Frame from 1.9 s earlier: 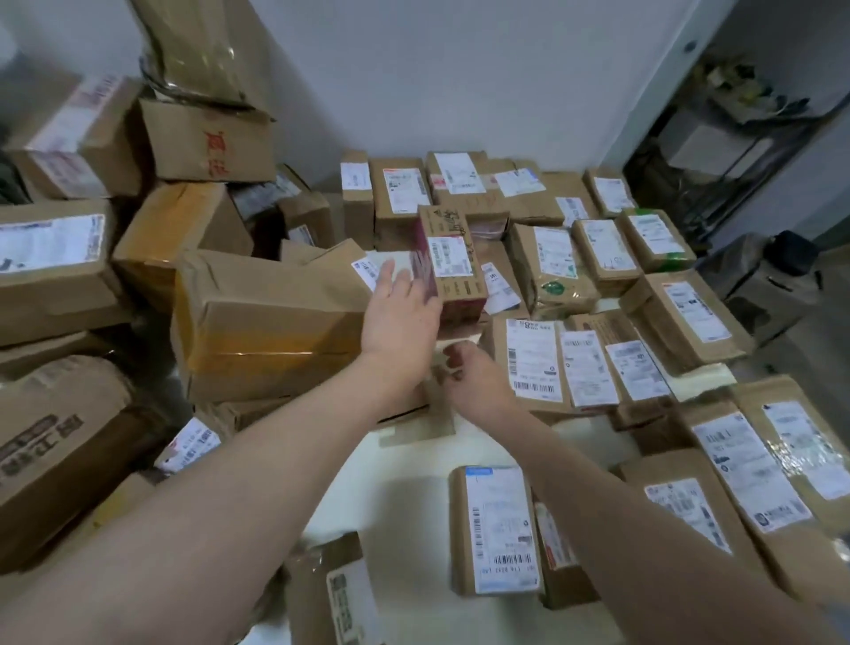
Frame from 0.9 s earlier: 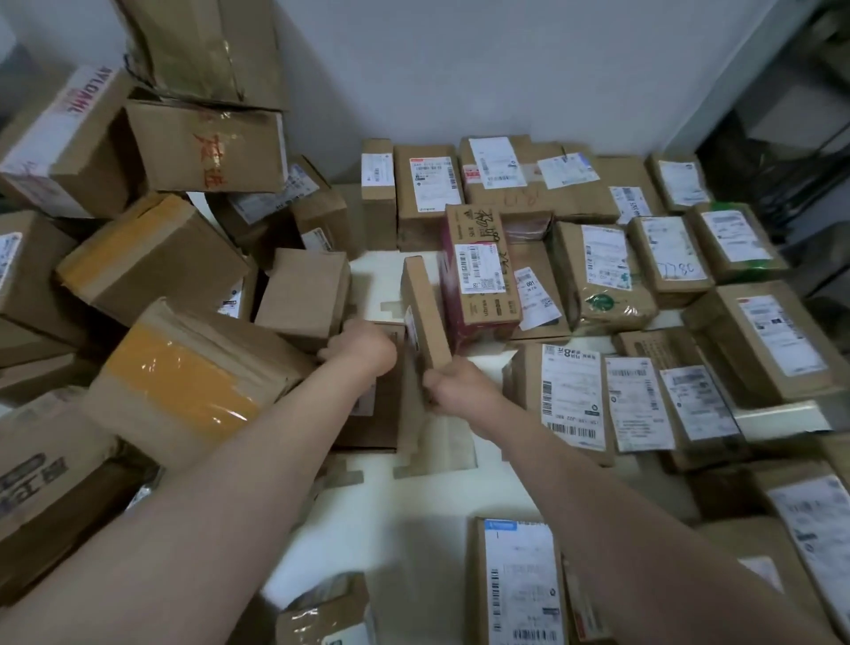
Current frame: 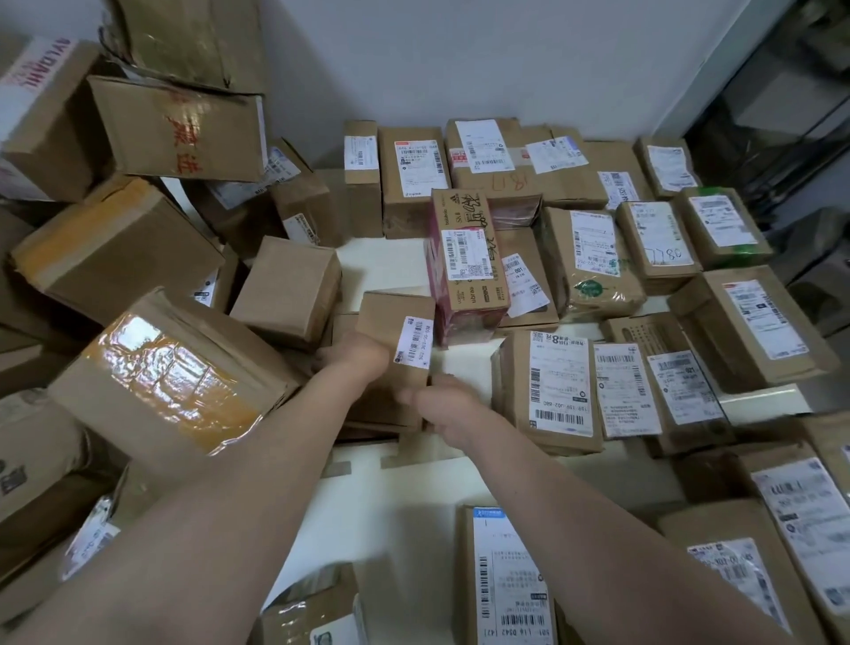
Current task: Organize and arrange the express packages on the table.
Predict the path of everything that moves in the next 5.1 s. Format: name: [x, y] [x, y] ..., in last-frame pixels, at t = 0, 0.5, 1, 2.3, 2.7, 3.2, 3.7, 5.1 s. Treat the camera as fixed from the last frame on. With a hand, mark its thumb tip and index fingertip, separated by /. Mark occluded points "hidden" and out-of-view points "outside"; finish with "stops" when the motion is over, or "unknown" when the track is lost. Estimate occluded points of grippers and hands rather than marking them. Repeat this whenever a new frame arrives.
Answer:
yellow-taped box with handwritten number: [173, 379] [173, 379] [173, 379] [173, 379] [285, 323] [251, 378] [336, 416] [368, 417]
thin flat box with small label: [392, 356] [420, 415] [444, 438] [457, 442] stops
small shallow brown box with label: [343, 372] [368, 368] [373, 378] [398, 255] [400, 270] stops
small taped box with two labels: [312, 612] [312, 612] [312, 612] [312, 612] [312, 612] [312, 612] [312, 612] [340, 620]
left hand: [367, 355]/[357, 354] [369, 369]/[364, 369] [385, 362]/[331, 358] [398, 255]/[355, 227] [314, 203]/[324, 184] [242, 310]/[210, 270] [314, 360]/[285, 351] [271, 572]/[293, 560]
right hand: [390, 392]/[404, 387] [462, 434]/[476, 411] [462, 399]/[464, 346] [396, 301]/[392, 295] [344, 268]/[352, 262] [291, 389]/[315, 275] [380, 356]/[422, 339] outside/[357, 539]

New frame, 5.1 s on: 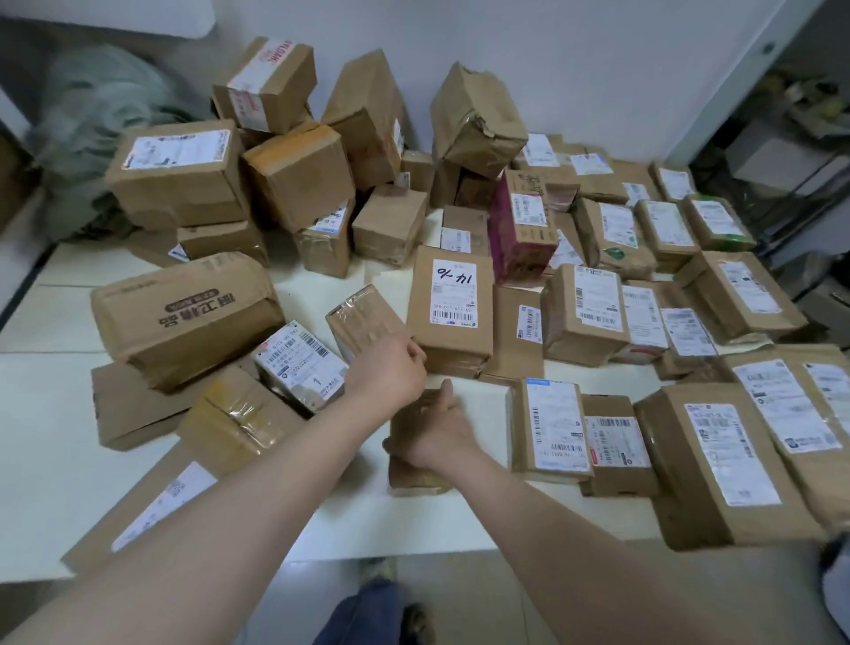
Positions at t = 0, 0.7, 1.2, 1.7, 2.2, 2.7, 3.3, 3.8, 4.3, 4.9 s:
small taped box with two labels: [420, 452] [455, 422] [481, 423] [491, 418] stops
flat mailer box with large label: [146, 512] [146, 512] [146, 512] [211, 500] [197, 562] [23, 468] outside stops
worn box with black Chinese print: [186, 317] [186, 317] [186, 317] [186, 317] [186, 317] [186, 317] [183, 322] [218, 318] [144, 287] [13, 296]
left hand: [411, 353]/[419, 356] [426, 392]/[428, 421] [450, 422]/[446, 391] [145, 497]/[85, 488] [109, 596]/[90, 585] outside [58, 313]/[51, 307] [94, 259]/[126, 304] [58, 233]/[91, 250] outside
right hand: [377, 443]/[445, 379] [467, 433]/[487, 411] [492, 456]/[499, 423] [362, 544]/[367, 550] [158, 640]/[183, 617] outside [158, 300]/[193, 275] [182, 262]/[240, 277] [176, 243]/[198, 285] [26, 243]/[35, 287]

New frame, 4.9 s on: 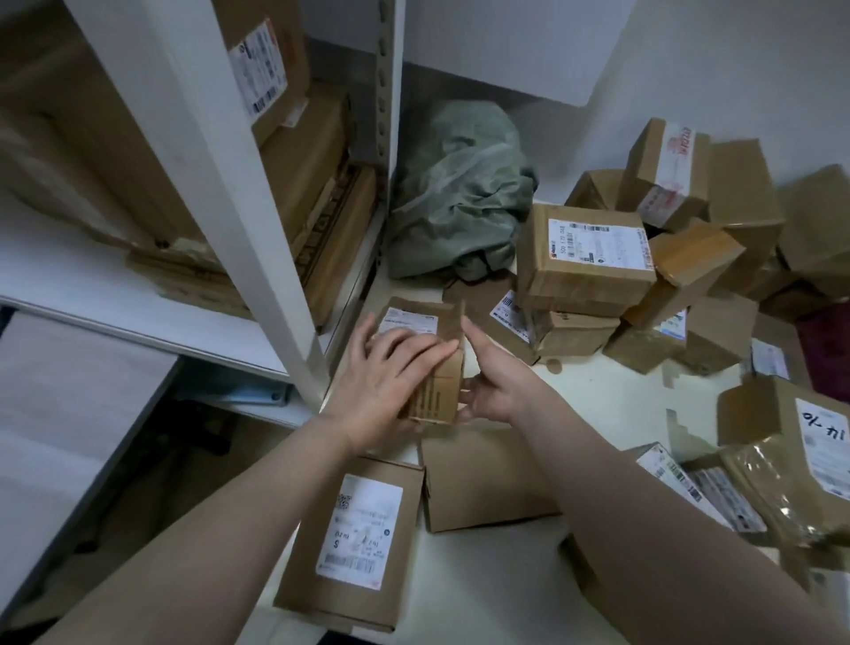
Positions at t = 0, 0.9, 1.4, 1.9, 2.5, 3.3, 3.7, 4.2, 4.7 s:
worn box with black Chinese print: [418, 356] [376, 337] stops
taped box with large shipping label: [587, 259] [586, 255] [545, 295] [476, 370] [480, 357] [504, 360] stops
small box with blue-marked label: [571, 330] [571, 330] [571, 330] [571, 330] [566, 299] [575, 367] [563, 374] [576, 374] [599, 381]
flat mailer box with barcode label: [494, 315] [494, 315] [494, 315] [494, 315] [494, 315] [517, 308] [510, 312] [513, 314] [513, 322]
left hand: [423, 428]/[450, 341] [555, 236]/[527, 239] [514, 258]/[503, 246] [462, 349]/[455, 304] [484, 332]/[474, 288] [493, 319]/[484, 305] [489, 331]/[479, 319] [497, 328]/[467, 293] [502, 338]/[471, 315]
right hand: [457, 317]/[434, 351] [643, 261]/[646, 267] [592, 288]/[594, 297] [485, 384]/[504, 403] [555, 318]/[608, 310] [626, 339]/[637, 354] [588, 334]/[611, 333] [597, 343]/[624, 343] [612, 342]/[639, 349]

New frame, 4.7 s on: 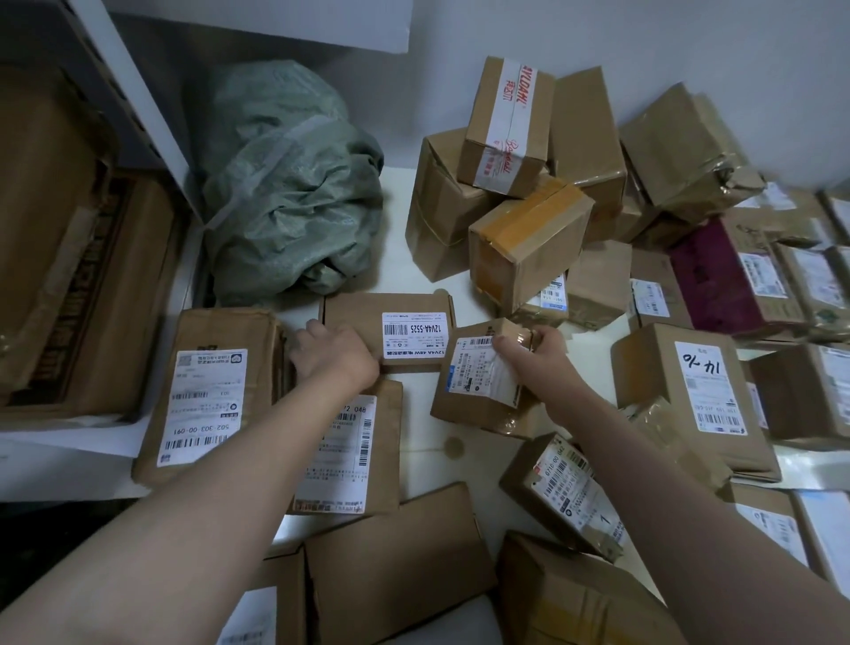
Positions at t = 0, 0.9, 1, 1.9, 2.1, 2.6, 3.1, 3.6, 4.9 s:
flat mailer box with large label: [259, 605] [259, 605] [259, 605] [262, 579] [244, 574] [245, 584] [209, 606] [196, 641] [196, 641]
taped box with large shipping label: [345, 450] [354, 430] [353, 430] [344, 424] stops
small box with blue-marked label: [489, 378] [454, 446] [449, 433] [450, 424] stops
flat mailer box with barcode label: [398, 561] [398, 561] [398, 561] [410, 564] [375, 591] [358, 593] [341, 594] [314, 576] [314, 576]
long yellow-taped box: [584, 596] [584, 596] [584, 596] [584, 596] [584, 596] [584, 596] [584, 596] [558, 604] [445, 599]
left hand: [377, 353]/[337, 333] [392, 492]/[364, 375] [387, 488]/[363, 380] [290, 601]/[240, 543] outside/[174, 595] outside/[181, 605] outside/[213, 595] [444, 641]/[414, 569] [501, 506]/[458, 438]
right hand: [492, 336]/[525, 329] [480, 387]/[479, 378] [474, 382]/[475, 363] [395, 633]/[346, 536] outside/[340, 547] [363, 614]/[395, 566] outside/[393, 588] outside/[608, 592] [601, 460]/[584, 439]

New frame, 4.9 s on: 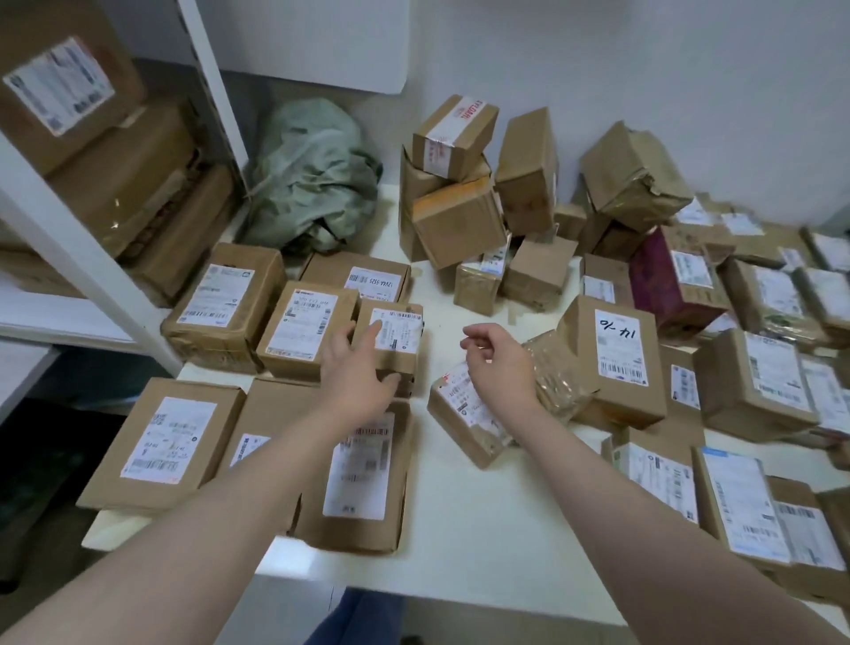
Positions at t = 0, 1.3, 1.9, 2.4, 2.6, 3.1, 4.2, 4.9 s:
long yellow-taped box: [356, 476] [356, 476] [356, 476] [356, 476] [356, 476] [366, 475] [363, 454] hidden
orange-taped brown box: [458, 221] [483, 284] [454, 353] [465, 344] stops
small box with label marked 1: [467, 412] [467, 412] [467, 412] [467, 412] [479, 435] [432, 457] [415, 489] [415, 489]
box wrapped in shiny clear tape: [555, 375] [555, 375] [555, 375] [555, 375] [555, 375] [555, 375] [500, 485] [486, 493]
left hand: [396, 370]/[373, 317] [423, 252]/[430, 254] [412, 312]/[415, 296] [436, 307]/[430, 286] [436, 342]/[423, 309] [410, 415]/[377, 369] [482, 384]/[483, 370] [485, 285]/[472, 260]
right hand: [474, 344]/[465, 329] [504, 279]/[521, 268] [476, 305]/[475, 296] [477, 333]/[477, 338] [464, 442]/[451, 370] [432, 445]/[464, 407] [526, 447]/[501, 408] [517, 290]/[516, 280]

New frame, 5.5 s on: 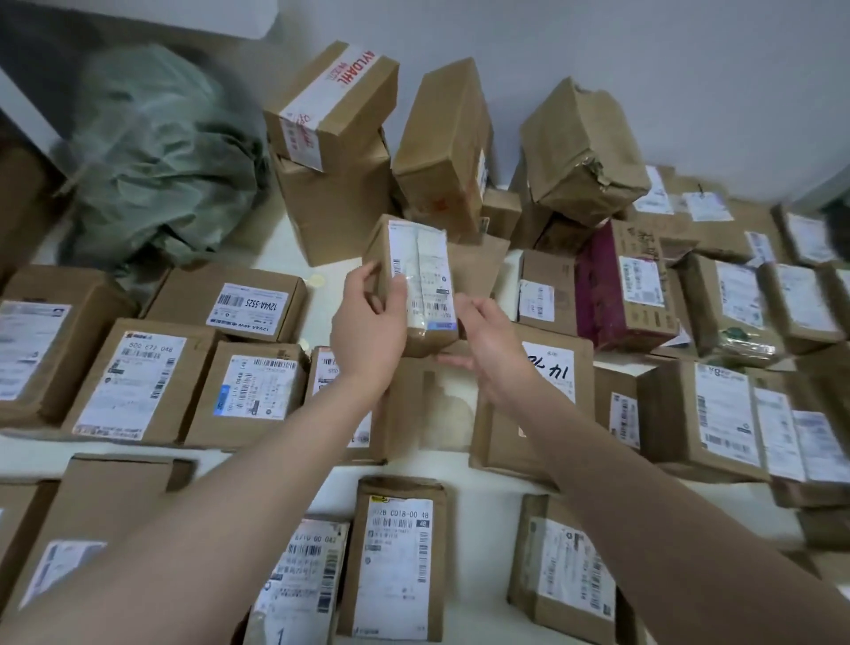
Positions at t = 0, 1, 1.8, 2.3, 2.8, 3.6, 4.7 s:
yellow-taped box with handwritten number: [538, 406] [545, 415] [543, 433] stops
orange-taped brown box: [348, 406] [347, 434] [350, 446] stops
narrow box with taped-over label: [414, 285] [440, 419] stops
small plain brown box: [478, 266] [478, 266] [459, 282] [420, 296] [374, 301] [337, 308] [337, 308]
tall box with red characters: [442, 146] [442, 146] [442, 146] [442, 146] [442, 146] [442, 145] [465, 221]
left hand: [396, 272]/[379, 261] [427, 377]/[421, 346] [419, 268]/[416, 261] [396, 254]/[392, 235] [350, 280]/[324, 272] [414, 167]/[404, 156] [473, 220]/[441, 215]
right hand: [456, 295]/[449, 309] [479, 369]/[500, 331] [451, 303]/[488, 260] [451, 263]/[449, 291] [398, 267]/[392, 290] [472, 146]/[463, 167] [523, 256]/[521, 240]

